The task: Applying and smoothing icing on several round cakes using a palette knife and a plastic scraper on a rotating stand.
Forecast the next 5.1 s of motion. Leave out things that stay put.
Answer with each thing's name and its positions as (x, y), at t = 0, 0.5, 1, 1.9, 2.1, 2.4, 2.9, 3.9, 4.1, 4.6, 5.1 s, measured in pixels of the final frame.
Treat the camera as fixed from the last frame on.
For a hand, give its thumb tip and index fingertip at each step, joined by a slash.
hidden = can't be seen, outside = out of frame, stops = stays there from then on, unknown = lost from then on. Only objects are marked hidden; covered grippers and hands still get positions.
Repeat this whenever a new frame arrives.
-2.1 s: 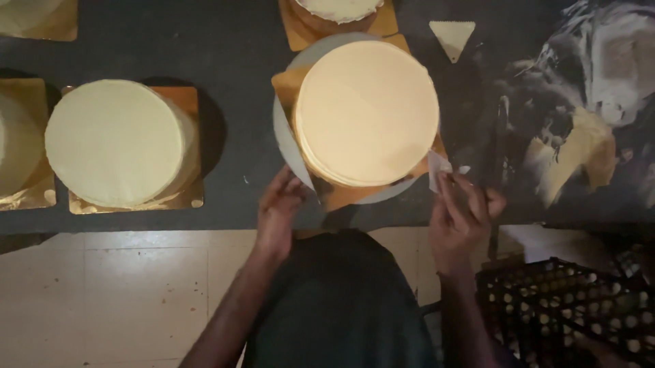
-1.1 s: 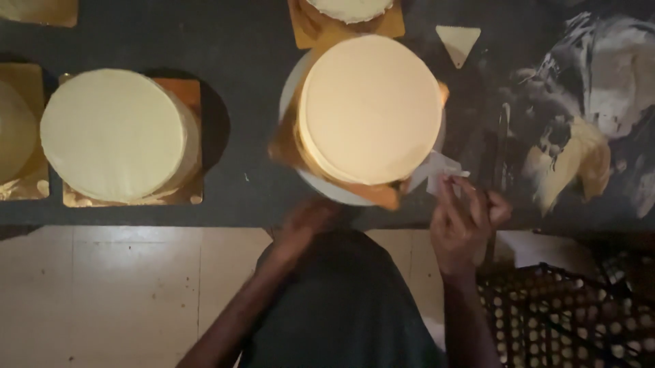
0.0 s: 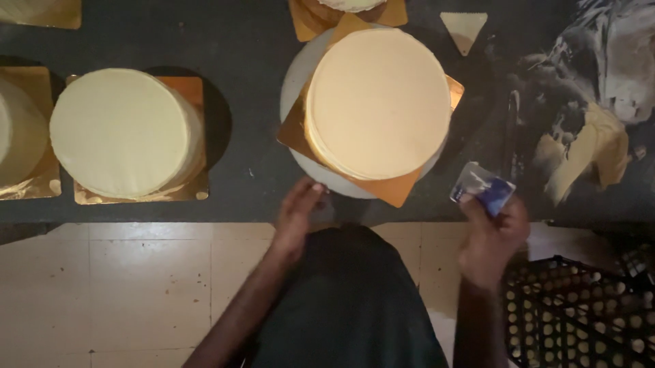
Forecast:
peach iced cake on gold board: (376, 105) (374, 104) (381, 107) (375, 107) (380, 110) (376, 112) (367, 119) (349, 111) (354, 111) (357, 128) (302, 149)
round grey cake turntable: (364, 113) (362, 113) (368, 115) (364, 116) (367, 117) (362, 120) (361, 124) (354, 116) (359, 116) (360, 132) (311, 155)
blue and white plastic card scraper: (482, 189) (487, 186) (492, 186) (492, 163) (489, 160) (479, 160) (458, 174) stops
cream triangular icing comb: (464, 30) (464, 30) (464, 30) (464, 30) (464, 30) (464, 30) (464, 30) (449, 32) (452, 29) (455, 39) (457, 36)
left hand: (317, 186)/(322, 179) (319, 196)/(321, 182) (303, 180)/(306, 161) (299, 180)/(295, 157) (298, 180)/(300, 161) (296, 174)/(300, 156) (281, 161)/(286, 146) (280, 176)/(271, 170) (282, 174)/(271, 168) (269, 175)/(265, 165) (219, 183)/(230, 172)
right hand: (469, 196)/(480, 193) (475, 195)/(482, 183) (479, 191)/(480, 180) (486, 172)/(486, 168) (483, 169)/(489, 159) (476, 169)/(485, 155) (492, 150)/(499, 136) (443, 51)/(460, 48) (451, 45)/(460, 47) (455, 54)/(465, 50) (448, 51)/(464, 50)

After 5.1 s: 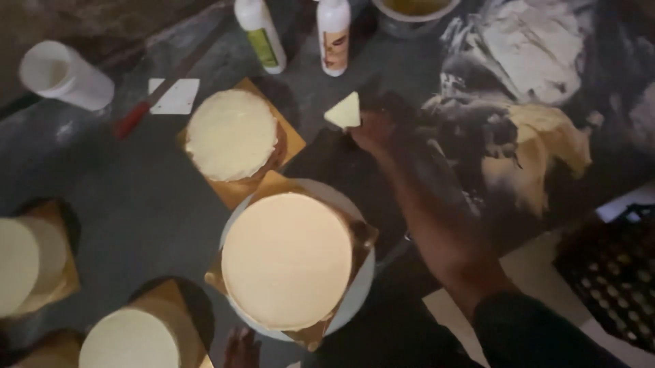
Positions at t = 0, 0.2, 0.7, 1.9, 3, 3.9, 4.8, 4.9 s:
peach iced cake on gold board: (288, 260) (288, 257) (295, 249) (292, 242) (277, 248) (277, 247) (284, 241) (285, 243)
round grey cake turntable: (298, 260) (297, 256) (302, 252) (296, 251) (278, 256) (283, 251) (290, 247) (293, 250)
cream triangular icing comb: (345, 112) (358, 107) (388, 161) (364, 291) (346, 307) (344, 317) (351, 317) (354, 316)
left hand: (226, 339)/(233, 320) (227, 343)/(233, 324) (241, 341)/(242, 321) (266, 337)/(264, 321) (288, 341)/(297, 326) (239, 354)/(260, 324) (306, 347)/(317, 327) (259, 348)/(280, 321)
right hand: (347, 127)/(360, 116) (374, 119)/(377, 114) (409, 179)/(401, 171) (379, 306)/(377, 295) (365, 317)/(364, 305) (361, 324)/(359, 310) (364, 324)/(363, 306) (365, 322)/(363, 301)

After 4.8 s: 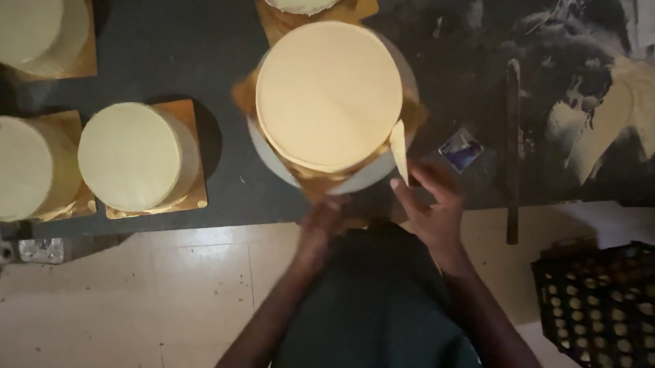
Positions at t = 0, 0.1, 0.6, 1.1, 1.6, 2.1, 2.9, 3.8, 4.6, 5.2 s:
peach iced cake on gold board: (329, 98) (329, 100) (329, 105) (322, 101) (324, 104) (308, 110) (327, 106) (340, 104) (340, 98) (332, 100)
round grey cake turntable: (333, 107) (335, 111) (332, 111) (332, 110) (327, 111) (310, 120) (327, 115) (341, 114) stops
blue and white plastic card scraper: (461, 149) (461, 149) (461, 149) (461, 149) (461, 149) (461, 149) (441, 199) (475, 160) (470, 140) (423, 133)
cream triangular icing comb: (399, 149) (402, 150) (414, 149) (413, 161) (597, 157) (564, 188) (454, 64) stops
left hand: (320, 201)/(330, 196) (277, 185)/(298, 178) (296, 193)/(307, 185) (334, 209)/(338, 199) (322, 207)/(319, 185) (319, 209)/(320, 193) (317, 205)/(316, 189) (304, 197)/(305, 179) (300, 200)/(296, 176) (298, 204)/(290, 180)
right hand: (395, 181)/(401, 163) (395, 179)/(402, 159) (402, 180)/(408, 161) (399, 187)/(406, 170) (576, 197)/(574, 184) (569, 206)/(572, 204) (457, 219)/(459, 206) (482, 177)/(490, 168) (467, 158)/(476, 149) (428, 152)/(431, 147)

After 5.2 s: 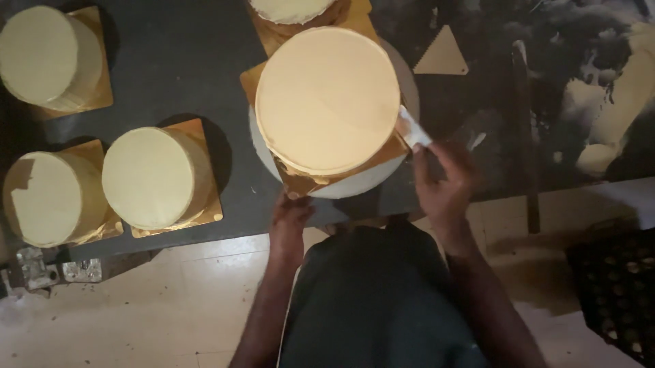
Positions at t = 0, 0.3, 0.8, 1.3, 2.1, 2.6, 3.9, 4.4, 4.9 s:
left hand: (302, 208)/(293, 185) (300, 207)/(297, 187) (297, 202)/(296, 187) (299, 207)/(297, 192) (305, 214)/(300, 194) (308, 210)/(303, 187) (311, 209)/(308, 195) (313, 205)/(311, 186) (315, 209)/(307, 186)
right hand: (422, 146)/(425, 141) (421, 145)/(424, 140) (417, 146)/(422, 143) (412, 147)/(416, 145) (409, 147)/(414, 144) (413, 146)/(421, 143) stops

